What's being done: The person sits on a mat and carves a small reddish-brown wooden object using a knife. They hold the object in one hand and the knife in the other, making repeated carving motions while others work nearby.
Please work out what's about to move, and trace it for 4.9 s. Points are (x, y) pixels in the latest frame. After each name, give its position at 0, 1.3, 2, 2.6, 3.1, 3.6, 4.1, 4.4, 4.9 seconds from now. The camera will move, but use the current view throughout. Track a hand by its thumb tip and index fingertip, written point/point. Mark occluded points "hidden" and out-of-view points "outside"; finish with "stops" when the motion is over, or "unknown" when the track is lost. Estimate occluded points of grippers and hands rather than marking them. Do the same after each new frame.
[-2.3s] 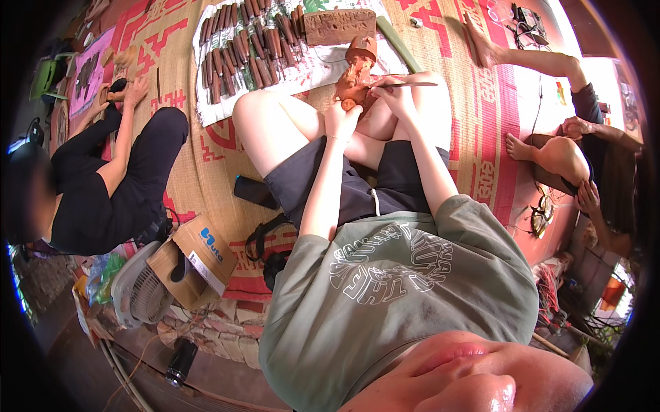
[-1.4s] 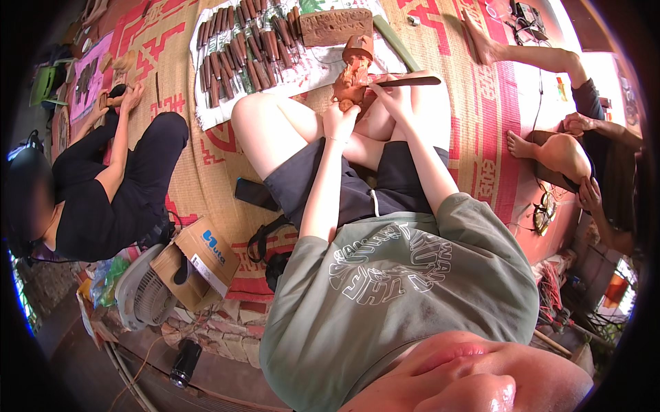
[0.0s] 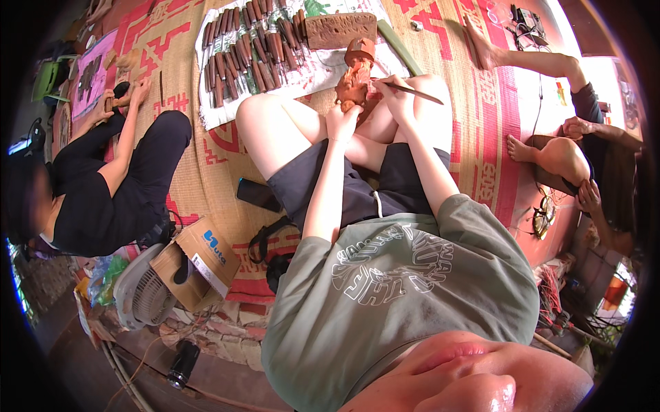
long dark carving knife: (411, 92) (400, 101) (405, 99) (409, 100) (407, 100) (405, 102) (403, 101) (413, 101) (405, 105)

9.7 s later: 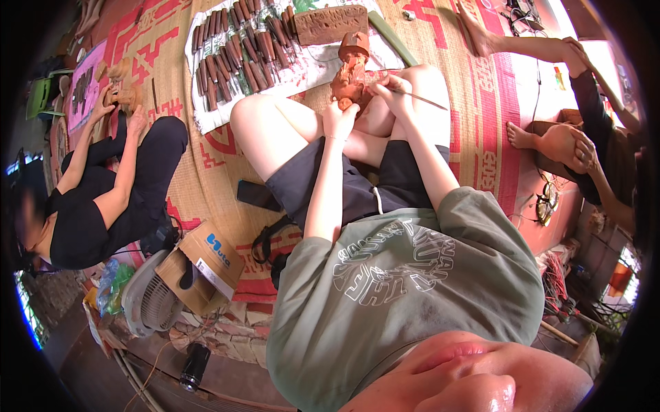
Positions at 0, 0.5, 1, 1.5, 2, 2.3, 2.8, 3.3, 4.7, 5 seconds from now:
reddish-brown wooden figurine: (352, 72) (352, 71) (349, 74) (349, 82) (341, 89) (340, 89) (342, 91) (346, 82) stops
long dark carving knife: (415, 97) (404, 92) (410, 85) (411, 86) (393, 67) (400, 64) (385, 63) (394, 59) (403, 59) (395, 56)
left hand: (355, 106)/(349, 110) (355, 106)/(348, 108) (352, 107)/(346, 106) (353, 111)/(343, 115) (348, 109)/(339, 121) (340, 109)/(337, 125) (348, 109)/(334, 118) (351, 96)/(335, 107) stops
right hand: (373, 83)/(377, 86) (365, 90)/(369, 89) (366, 88)/(366, 84) (365, 93)/(367, 90) (353, 87)/(355, 85) (356, 83)/(357, 81) (353, 90)/(355, 83) (361, 74)/(364, 74) (370, 68)/(372, 73) (363, 75)/(366, 77)

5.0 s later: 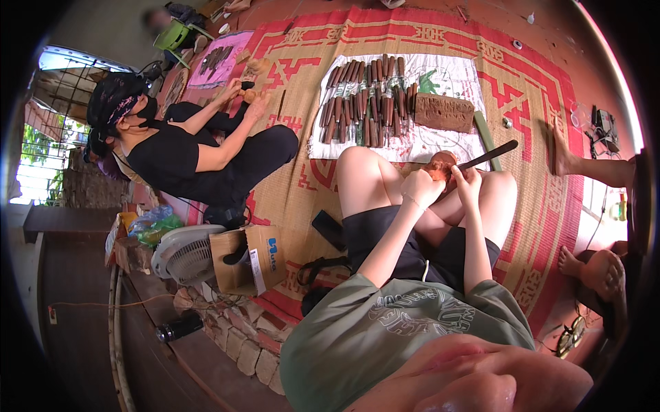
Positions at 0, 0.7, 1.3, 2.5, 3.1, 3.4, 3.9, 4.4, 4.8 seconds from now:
reddish-brown wooden figurine: (440, 169) (438, 169) (430, 160) (429, 168) (435, 169) stops
long dark carving knife: (484, 158) (492, 161) (489, 157) (483, 162) (473, 139) stops
left hand: (440, 182)/(428, 185) (439, 181)/(423, 182) (404, 147)/(396, 154) (412, 156)/(403, 146) (423, 153)/(416, 151) stops
right hand: (455, 167)/(456, 169) (468, 164)/(467, 164) (459, 165)/(461, 169) (455, 161)/(457, 157) (443, 152)/(444, 151) (441, 158)/(443, 156) (444, 151)/(444, 148) stops

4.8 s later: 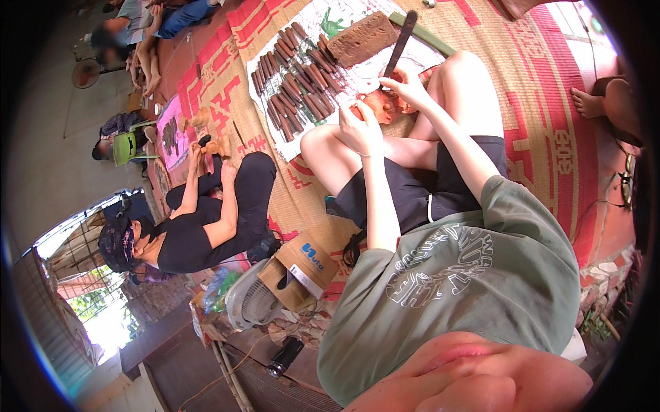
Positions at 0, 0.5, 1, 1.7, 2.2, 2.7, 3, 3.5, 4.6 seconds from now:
long dark carving knife: (400, 45) (410, 48) (412, 48) (398, 46) (409, 46) (408, 45) (424, 41) (428, 40) (405, 43)
left hand: (359, 102)/(353, 103) (362, 102)/(356, 102) (361, 102)/(354, 102) (362, 101)/(358, 102) (365, 101)/(360, 102) (368, 96)/(362, 99) (371, 93)/(365, 96) (371, 100)/(361, 100) (372, 101)/(366, 104)
right hand: (380, 78)/(381, 74) (386, 75)/(385, 72) (388, 73)/(388, 71) (382, 81)/(384, 84) (387, 76)/(386, 78) (388, 73)/(386, 74) (402, 61)/(399, 63) (399, 65)/(397, 64) (389, 74)/(388, 78)

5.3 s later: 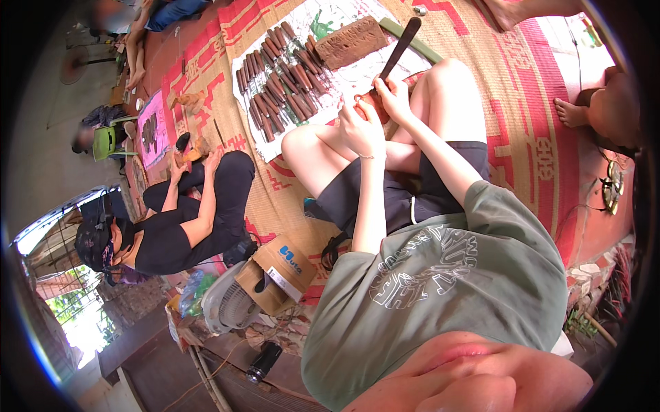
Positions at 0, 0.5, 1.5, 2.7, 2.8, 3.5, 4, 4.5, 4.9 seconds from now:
long dark carving knife: (399, 49) (400, 52) (412, 55) (412, 52) (414, 51) (404, 49) (402, 50) (391, 48) (394, 47)
left hand: (360, 103)/(346, 95) (359, 103)/(346, 95) (361, 103)/(356, 106) stops

